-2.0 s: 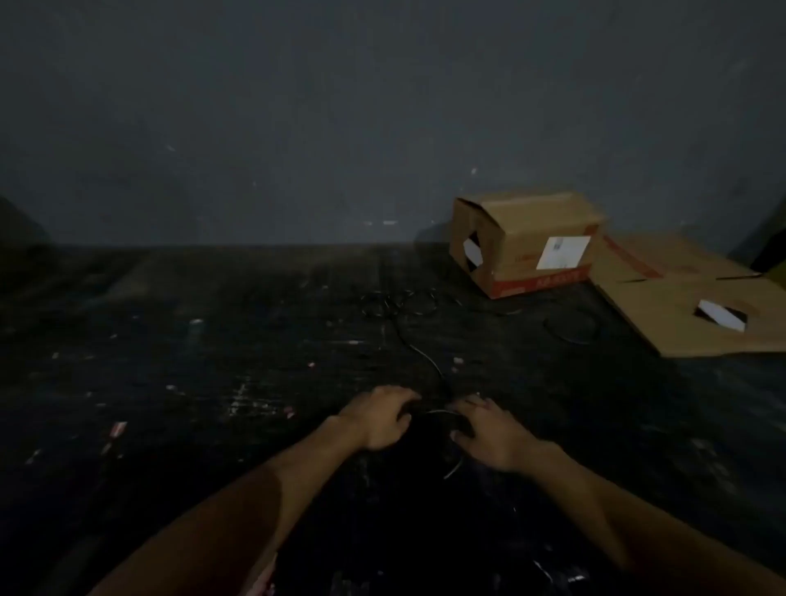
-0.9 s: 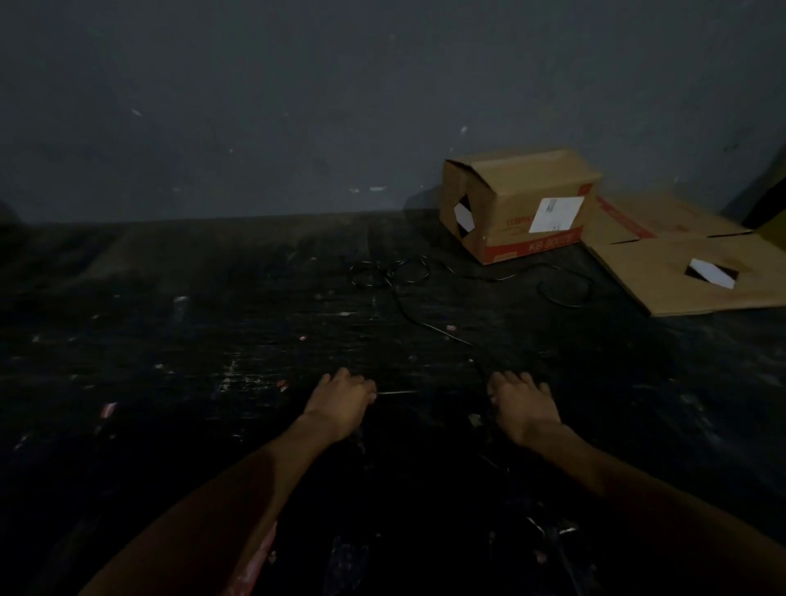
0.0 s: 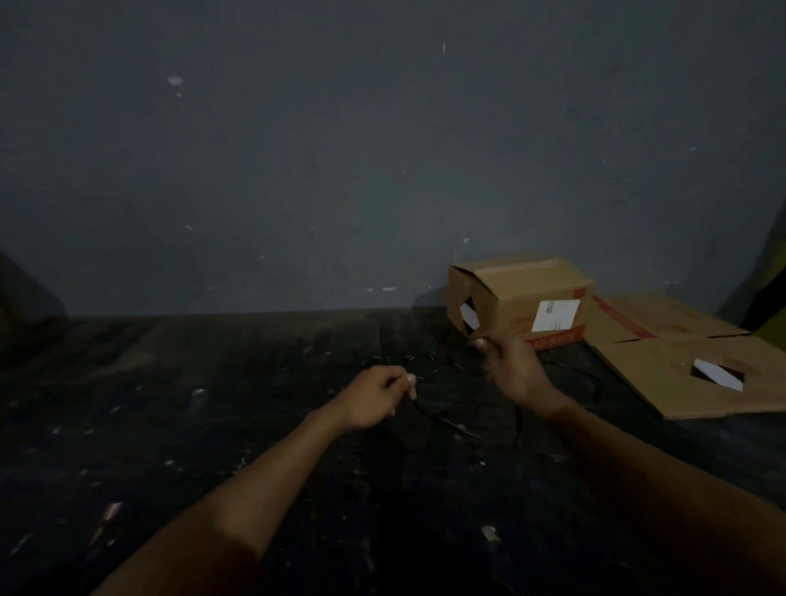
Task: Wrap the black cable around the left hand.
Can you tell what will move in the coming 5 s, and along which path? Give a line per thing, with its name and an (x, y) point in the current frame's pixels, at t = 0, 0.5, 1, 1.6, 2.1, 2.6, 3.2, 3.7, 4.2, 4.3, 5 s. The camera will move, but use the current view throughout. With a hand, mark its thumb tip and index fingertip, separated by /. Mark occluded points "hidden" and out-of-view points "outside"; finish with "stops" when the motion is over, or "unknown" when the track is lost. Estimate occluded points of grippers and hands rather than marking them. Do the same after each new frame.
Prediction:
black cable: (452, 424) (446, 431) (450, 429) (401, 361) (425, 375) (433, 394) (432, 355) (395, 346) (410, 323) (414, 321) (429, 302)
left hand: (411, 374)/(412, 398) (426, 347)/(434, 372) (454, 302)/(474, 301) (392, 232)/(417, 223) (417, 300)/(440, 295) (450, 299)/(484, 291) (441, 236)/(477, 219) (410, 252)/(436, 237) (416, 282)/(439, 274) (424, 288)/(449, 280) (446, 268)/(485, 253)
right hand: (479, 338)/(467, 341) (490, 303)/(480, 311) (479, 301)/(467, 309) (414, 366)/(406, 372) (440, 281)/(444, 277) (464, 244)/(471, 249) (429, 388)/(419, 396) (373, 436)/(384, 446) (441, 278)/(441, 277) (449, 256)/(452, 253) (480, 229)/(476, 245)

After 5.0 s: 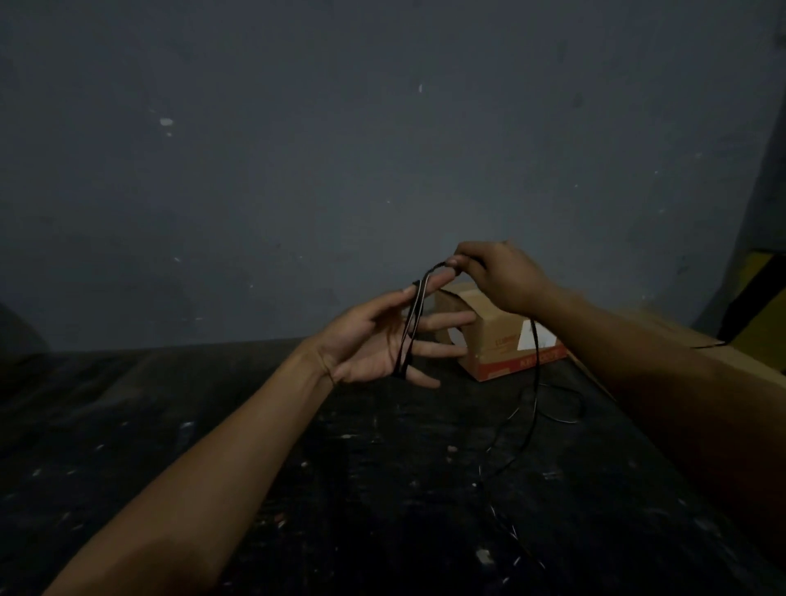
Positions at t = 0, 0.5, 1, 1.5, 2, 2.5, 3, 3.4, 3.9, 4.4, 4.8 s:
black cable: (411, 326) (396, 288) (366, 308) (382, 332) (390, 342) (383, 295) (355, 281) (337, 314) (368, 348) (384, 325) (396, 289)
left hand: (423, 295)/(459, 280) (400, 247)/(434, 228) (370, 267)/(395, 254) (386, 298)/(412, 291) (399, 311)/(435, 299) (384, 262)/(426, 244) (351, 245)/(381, 230) (340, 283)/(368, 267) (376, 319)/(407, 312) (389, 297)/(428, 284) (393, 256)/(433, 239)
right hand: (455, 256)/(453, 271) (404, 382)/(394, 394) (364, 403)/(367, 414) (403, 277)/(409, 272) (425, 246)/(430, 250) (427, 363)/(414, 356) (346, 418)/(345, 422) (374, 331)/(374, 339) (397, 257)/(403, 249) (436, 293)/(429, 307) (398, 377)/(391, 394)

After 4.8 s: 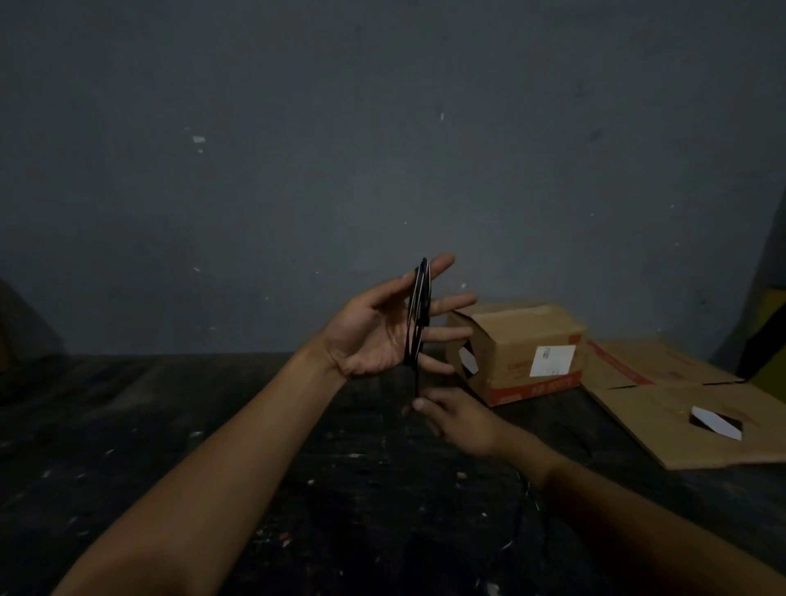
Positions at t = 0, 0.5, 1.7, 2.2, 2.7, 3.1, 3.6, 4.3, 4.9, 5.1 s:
black cable: (419, 312) (382, 308) (431, 387) (416, 319) (400, 315) (392, 337) (415, 368) (428, 323) (397, 314) (395, 327)
left hand: (421, 281)/(459, 265) (383, 274)/(410, 261) (447, 358)/(479, 351) (426, 287)/(473, 274) (395, 280)/(429, 266) (393, 306)/(415, 296) (426, 340)/(441, 348) (433, 290)/(482, 279) (392, 278)/(422, 268) (395, 294)/(421, 285)
right hand: (416, 398)/(408, 416) (383, 409)/(380, 428) (462, 286)/(465, 283) (465, 336)/(451, 335) (396, 414)/(387, 432) (409, 387)/(406, 389) (436, 316)/(440, 312) (464, 365)/(437, 352) (391, 401)/(392, 416) (402, 374)/(409, 389)

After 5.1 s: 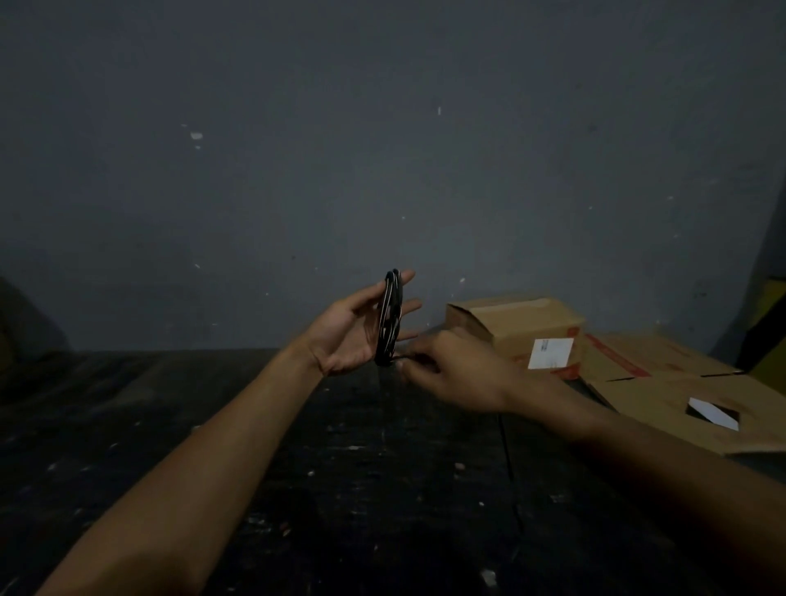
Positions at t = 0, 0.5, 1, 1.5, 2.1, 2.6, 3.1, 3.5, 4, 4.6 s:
black cable: (389, 317) (408, 350) (418, 347) (426, 313) (399, 310) (408, 350) (435, 373) (447, 346) (444, 305) (395, 316)
left hand: (389, 285)/(415, 276) (417, 320)/(439, 328) (431, 318)/(464, 311) (435, 281)/(472, 270) (394, 276)/(421, 265) (409, 319)/(431, 323) (445, 345)/(475, 346) (460, 318)/(495, 308) (447, 273)/(486, 259) (396, 284)/(421, 275)
right hand: (396, 363)/(402, 378) (419, 321)/(432, 306) (456, 282)/(447, 293) (439, 368)/(415, 356) (396, 387)/(395, 402) (422, 336)/(423, 339) (450, 297)/(450, 303) (484, 288)/(479, 302) (458, 385)/(437, 370) (420, 369)/(422, 374)

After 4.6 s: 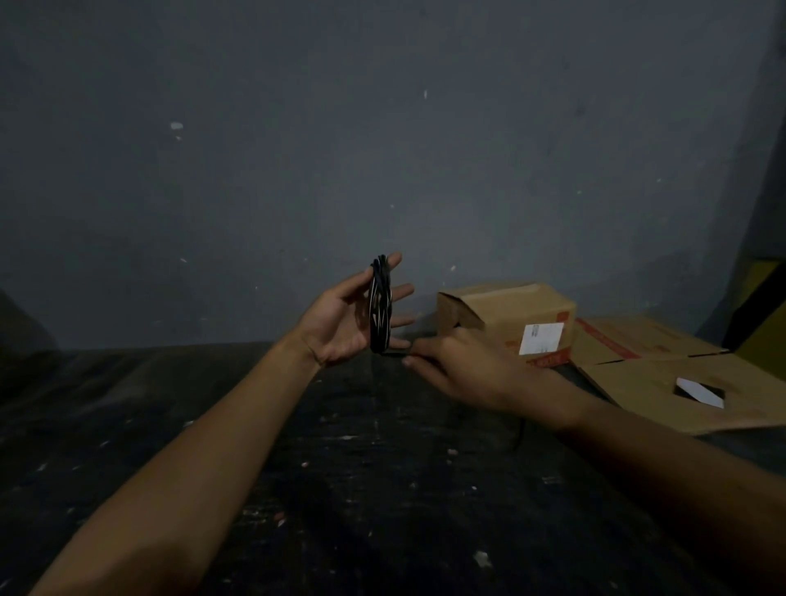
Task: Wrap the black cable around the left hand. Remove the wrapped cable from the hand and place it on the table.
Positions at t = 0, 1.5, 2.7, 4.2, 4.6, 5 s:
black cable: (379, 305) (420, 320) (408, 309) (461, 425) (476, 466) (475, 537)
left hand: (380, 272)/(405, 262) (427, 287)/(473, 279) (393, 283)/(412, 264) (462, 460)/(457, 427) (470, 480)/(478, 466) (468, 513)/(472, 511)
right hand: (405, 358)/(408, 362) (457, 338)/(438, 313) (426, 354)/(427, 326) (477, 433)/(477, 433) (488, 463)/(487, 464) outside/(537, 571)

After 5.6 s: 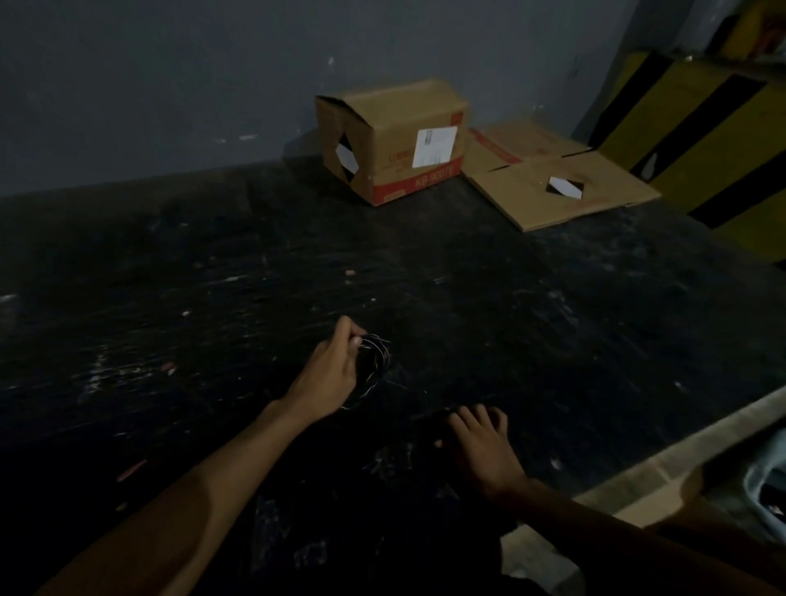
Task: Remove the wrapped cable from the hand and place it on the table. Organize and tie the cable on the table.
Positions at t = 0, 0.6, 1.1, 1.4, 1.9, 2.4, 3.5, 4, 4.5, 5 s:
black cable: (367, 369) (360, 363) (354, 354) (347, 353) (359, 346) (363, 338) (339, 315) (349, 299) (361, 288) (365, 291)
small black twist tie: (464, 413) (431, 319) (390, 297) (376, 291) (385, 277) (377, 279) (343, 265) (349, 259) (357, 284) (353, 265)
left hand: (358, 340)/(363, 341) (355, 320)/(363, 325) (352, 300)/(359, 302) (363, 294)/(360, 298) (366, 285)/(368, 308) (365, 273)/(369, 298) (325, 257)/(333, 287) (323, 242)/(330, 265) (340, 244)/(336, 264) (342, 252)/(338, 258)
right hand: (437, 440)/(442, 427) (421, 323)/(415, 316) (379, 296)/(386, 287) (376, 294)/(374, 284) (388, 288)/(389, 268) (379, 284)/(374, 280) (354, 267)/(353, 274) (359, 285)/(354, 282) (352, 295)/(344, 291) (354, 288)/(341, 284)

